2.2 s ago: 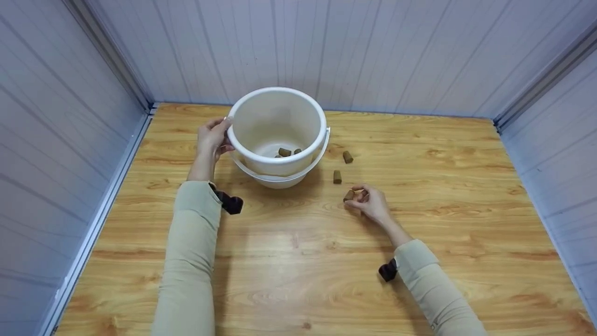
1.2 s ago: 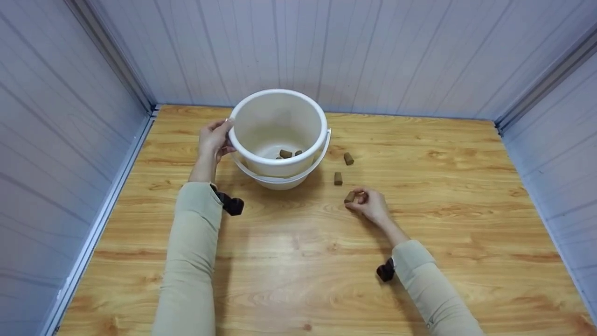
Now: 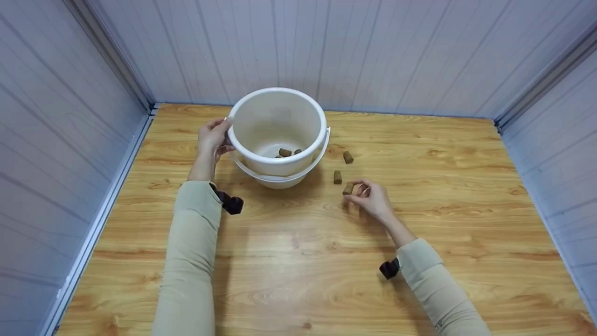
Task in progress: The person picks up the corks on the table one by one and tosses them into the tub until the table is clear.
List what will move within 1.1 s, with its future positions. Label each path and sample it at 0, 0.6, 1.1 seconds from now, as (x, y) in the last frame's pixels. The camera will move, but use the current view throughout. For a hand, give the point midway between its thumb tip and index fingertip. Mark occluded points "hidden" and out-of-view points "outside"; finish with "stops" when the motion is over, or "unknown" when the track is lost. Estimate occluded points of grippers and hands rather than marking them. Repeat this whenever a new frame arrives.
brown cork: (348, 189) (345, 175) (336, 165)
right hand: (345, 189) (341, 176) (332, 165)

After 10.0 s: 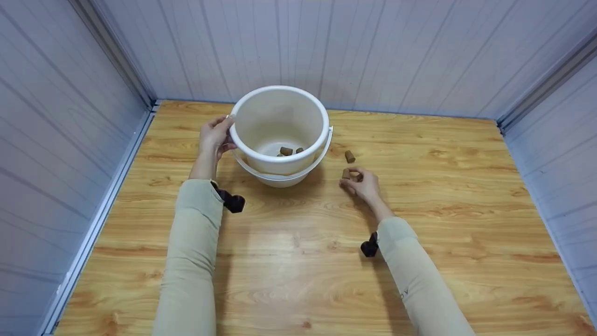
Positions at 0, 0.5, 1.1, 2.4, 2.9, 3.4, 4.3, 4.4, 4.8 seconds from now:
brown cork: (346, 174) (348, 172) (346, 169) (316, 135) (305, 126) (297, 119) (280, 145) stops
right hand: (341, 172) (343, 171) (341, 168) (313, 135) (300, 124) (291, 117) (292, 114) (294, 115) (302, 116)

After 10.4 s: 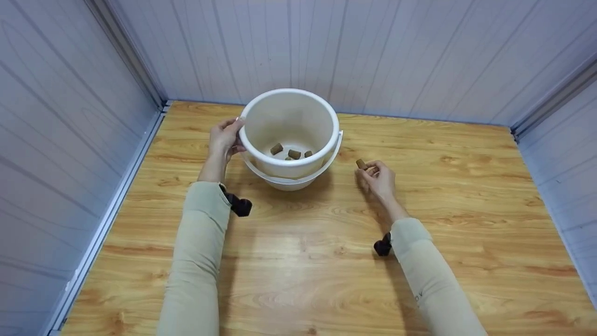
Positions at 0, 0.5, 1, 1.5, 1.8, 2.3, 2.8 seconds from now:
brown cork: (361, 164) (361, 166) (357, 162) (346, 150) (338, 139) (322, 123) (313, 113)
right hand: (359, 167) (359, 168) (355, 163) (345, 153) (337, 142) (322, 126) (311, 116)

